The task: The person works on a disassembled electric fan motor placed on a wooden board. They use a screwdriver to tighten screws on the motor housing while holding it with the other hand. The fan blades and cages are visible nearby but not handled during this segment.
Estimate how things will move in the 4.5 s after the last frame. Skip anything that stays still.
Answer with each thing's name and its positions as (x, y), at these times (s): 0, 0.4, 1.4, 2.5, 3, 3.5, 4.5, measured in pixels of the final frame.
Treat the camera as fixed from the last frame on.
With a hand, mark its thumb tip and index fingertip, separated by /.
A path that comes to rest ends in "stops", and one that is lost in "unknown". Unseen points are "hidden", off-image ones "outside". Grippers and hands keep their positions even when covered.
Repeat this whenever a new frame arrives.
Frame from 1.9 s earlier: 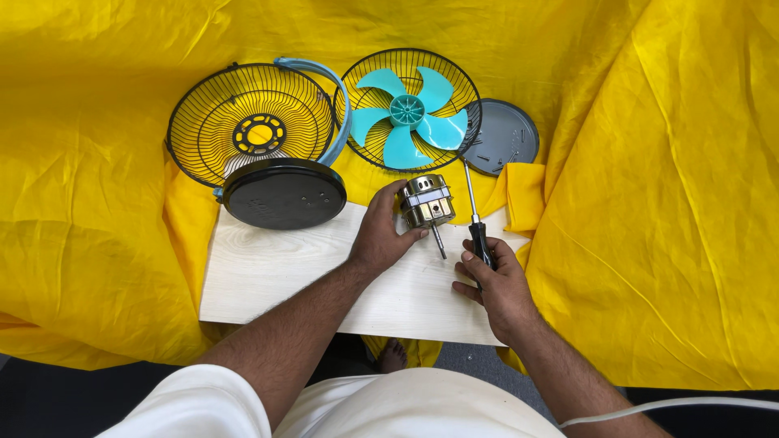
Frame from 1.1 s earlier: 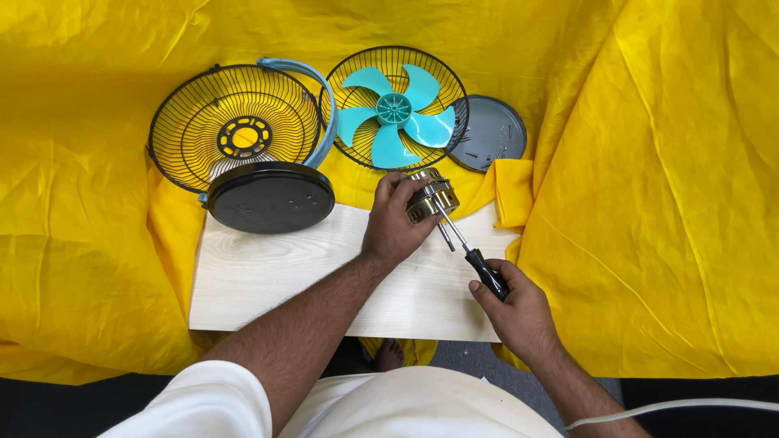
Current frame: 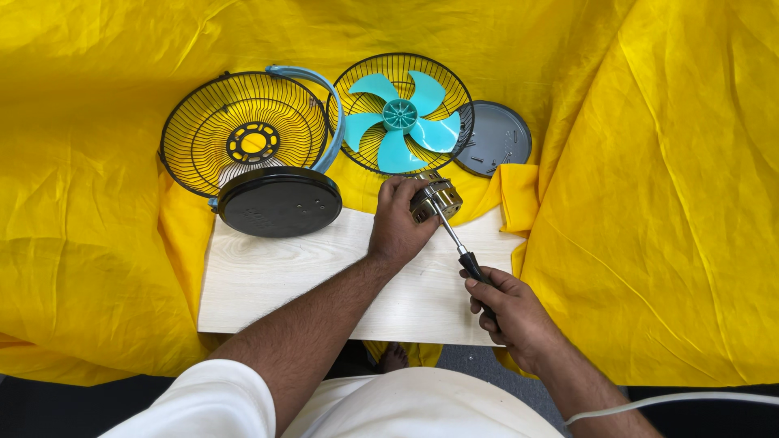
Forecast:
metal fan motor: (435, 197) (437, 200) (439, 197) (443, 197) (442, 198) (434, 199) (413, 196)
black-handled screwdriver: (466, 255) (479, 251) (474, 253) (472, 248) (475, 249) (488, 247) (462, 257)
left hand: (440, 219)/(421, 183) (444, 223)/(424, 186) (444, 221)/(429, 182) (445, 219)/(429, 180) (440, 222)/(429, 182) (446, 217)/(434, 181) (418, 223)/(389, 184)
right hand: (470, 285)/(464, 283) (487, 287)/(501, 260) (492, 276)/(493, 267) (493, 266)/(484, 270) (487, 263)/(481, 270) (510, 260)/(496, 273) (478, 272)/(466, 279)

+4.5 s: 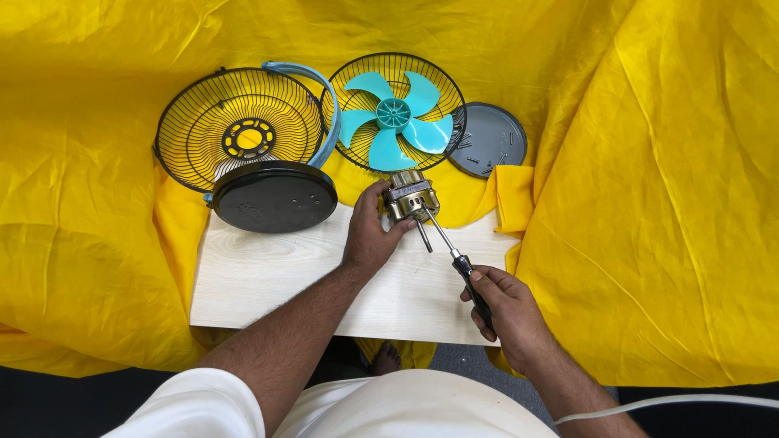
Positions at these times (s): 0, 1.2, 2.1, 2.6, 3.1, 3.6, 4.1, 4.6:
black-handled screwdriver: (459, 259) (436, 261) (432, 264) (434, 262) (435, 262) (443, 257) (448, 257) (437, 261)
right hand: (475, 275)/(463, 281) (449, 282)/(440, 275) (456, 284)/(444, 293) (458, 287)/(445, 294) (460, 286)/(443, 294) (468, 275)/(463, 278) (466, 293)/(476, 275) (461, 282)/(447, 294)

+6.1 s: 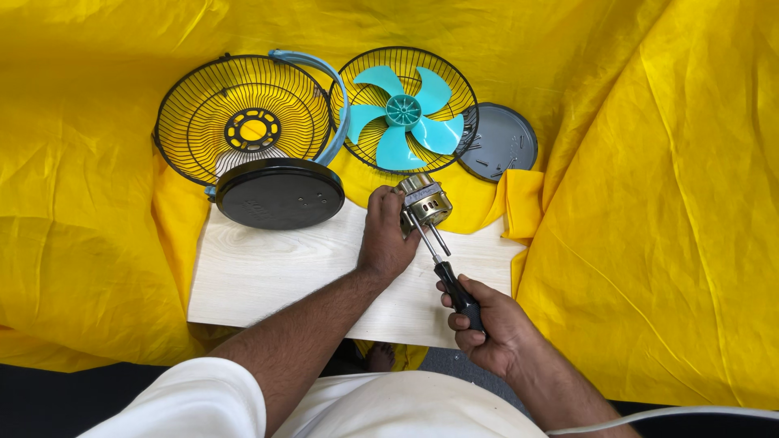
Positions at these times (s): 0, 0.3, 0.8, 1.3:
black-handled screwdriver: (441, 264) (441, 266) (445, 259) (462, 258)
left hand: (422, 231)/(400, 194) (422, 233)/(402, 193) (418, 231)/(398, 193) (435, 218)/(421, 184)
right hand: (464, 278)/(444, 288) (451, 293)/(451, 287) (467, 273)/(447, 282) (485, 274)/(465, 281)

